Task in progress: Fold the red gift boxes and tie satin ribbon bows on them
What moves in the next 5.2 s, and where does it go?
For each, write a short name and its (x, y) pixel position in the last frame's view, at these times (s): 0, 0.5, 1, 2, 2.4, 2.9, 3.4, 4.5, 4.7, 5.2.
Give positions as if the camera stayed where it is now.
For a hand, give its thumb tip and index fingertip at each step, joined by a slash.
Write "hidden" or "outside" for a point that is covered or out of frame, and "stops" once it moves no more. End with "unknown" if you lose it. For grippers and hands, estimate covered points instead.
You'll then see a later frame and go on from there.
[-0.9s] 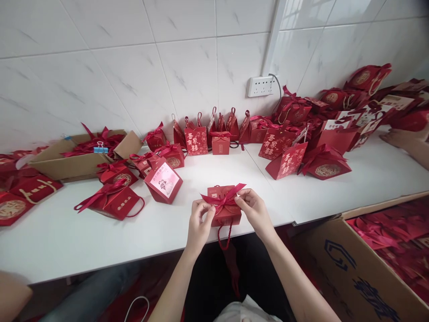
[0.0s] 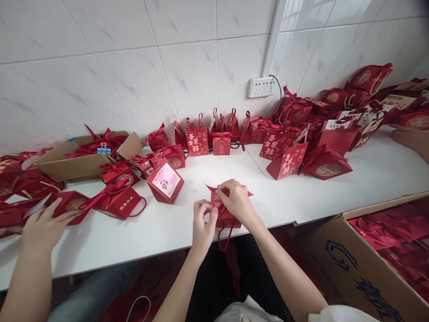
left hand: (214, 207)/(214, 214) (215, 206)/(214, 214) (212, 204)/(212, 212) (214, 209)/(222, 203) (214, 211)/(226, 203) (214, 209)/(224, 200) (214, 203)/(210, 213) (220, 207)/(213, 203) (223, 198)/(222, 194) (200, 190)/(200, 193)
right hand: (218, 191)/(217, 195) (235, 201)/(247, 216) (242, 199)/(250, 209) (218, 191)/(218, 196) (220, 183)/(220, 188) (246, 199)/(251, 209) (233, 205)/(239, 216) (254, 191)/(247, 194) (252, 198)/(241, 196) (252, 193)/(248, 196)

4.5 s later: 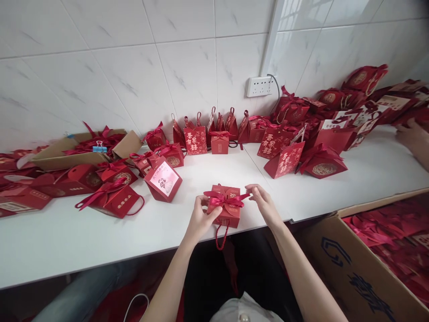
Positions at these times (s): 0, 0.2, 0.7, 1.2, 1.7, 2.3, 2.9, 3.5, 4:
red square gift box with gold lettering and ribbon bow: (225, 206) (228, 204) (223, 204) (222, 204) (226, 208) (227, 210) (228, 218) (227, 217) (227, 214)
left hand: (218, 206)/(210, 201) (221, 196)/(220, 192) (198, 188)/(198, 192) (212, 204)/(210, 210) (220, 210)/(217, 207) (228, 218)/(229, 235) (198, 220)/(199, 221) (221, 208)/(215, 215) (219, 197)/(215, 202)
right hand: (251, 189)/(244, 193) (250, 197)/(238, 195) (249, 192)/(245, 194) (237, 209)/(244, 218) (245, 213)/(251, 212) (231, 229)/(235, 184) (236, 214)/(238, 190) (221, 222)/(226, 190) (220, 224)/(228, 190)

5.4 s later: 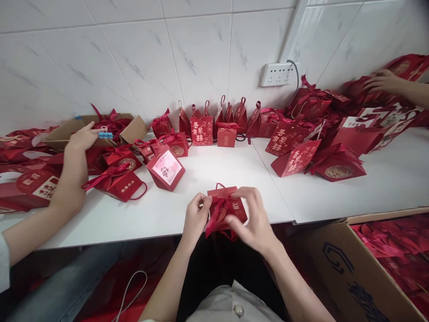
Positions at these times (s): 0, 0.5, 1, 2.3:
red square gift box with gold lettering and ribbon bow: (226, 209) (224, 208) (226, 208) (236, 221)
left hand: (211, 196)/(206, 208) (210, 192)/(205, 205) (207, 192)/(203, 206) (235, 227)/(240, 229)
right hand: (224, 214)/(228, 199) (228, 228)/(219, 226) (256, 232)/(248, 227) (236, 235)/(247, 190)

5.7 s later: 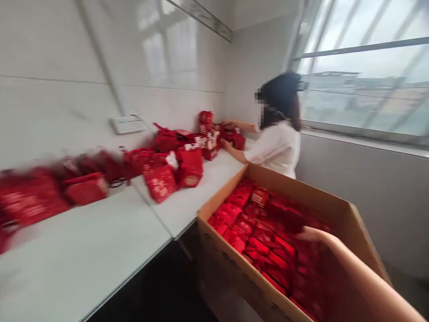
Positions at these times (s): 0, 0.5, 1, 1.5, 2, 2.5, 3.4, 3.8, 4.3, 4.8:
red tapered gift box with ribbon and cord handle: hidden hidden hidden hidden hidden hidden outside outside (74, 277) (11, 319)

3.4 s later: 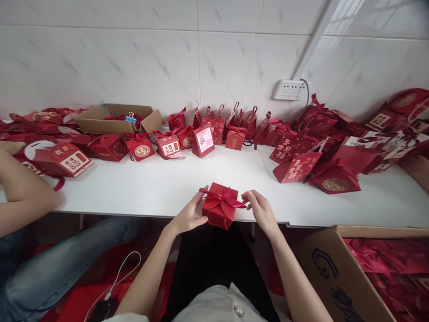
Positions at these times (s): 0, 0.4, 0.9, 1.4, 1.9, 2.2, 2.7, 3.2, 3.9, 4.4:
red tapered gift box with ribbon and cord handle: (220, 206) (220, 207) (236, 188) (228, 191) (225, 194) (222, 196) (223, 199) (222, 200) (223, 203) (227, 203)
left hand: (210, 217)/(211, 191) (207, 194)/(206, 202) (183, 184)/(184, 190) (174, 143)/(172, 148) (219, 181)/(225, 180) (222, 184)/(227, 184) (225, 186)/(225, 190) (226, 184)/(227, 187) (226, 189)/(227, 190) (226, 190)/(229, 190)
right hand: (247, 190)/(241, 198) (226, 189)/(228, 192) (259, 169)/(258, 177) (296, 132)/(296, 141) (235, 181)/(232, 183) (229, 185)/(226, 190) (230, 185)/(230, 191) (230, 188)/(230, 191) (232, 190)/(231, 192) (232, 193)/(235, 196)

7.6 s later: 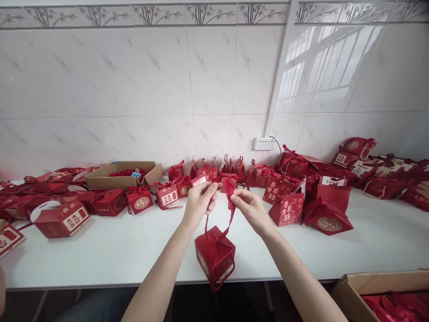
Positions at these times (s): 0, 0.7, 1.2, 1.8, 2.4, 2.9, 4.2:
left hand: (219, 181)/(220, 186) (224, 197)/(221, 186) (219, 206)/(220, 206) (211, 197)/(215, 206) (212, 198)/(215, 208) (215, 212)/(221, 214) (167, 261)/(169, 267)
right hand: (230, 194)/(230, 200) (230, 184)/(232, 193) (216, 198)/(225, 190) (218, 193)/(222, 202) (216, 220)/(219, 211) (216, 217)/(218, 216) (255, 220)/(262, 221)

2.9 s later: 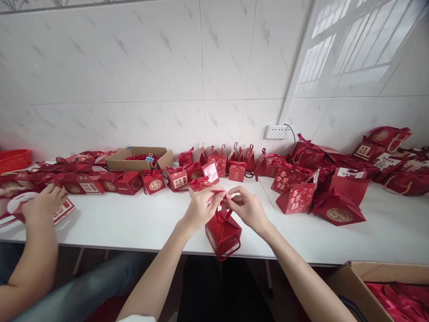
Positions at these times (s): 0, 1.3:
left hand: (224, 193)/(230, 196) (179, 234)/(181, 239)
right hand: (224, 199)/(227, 198) (261, 206)/(268, 207)

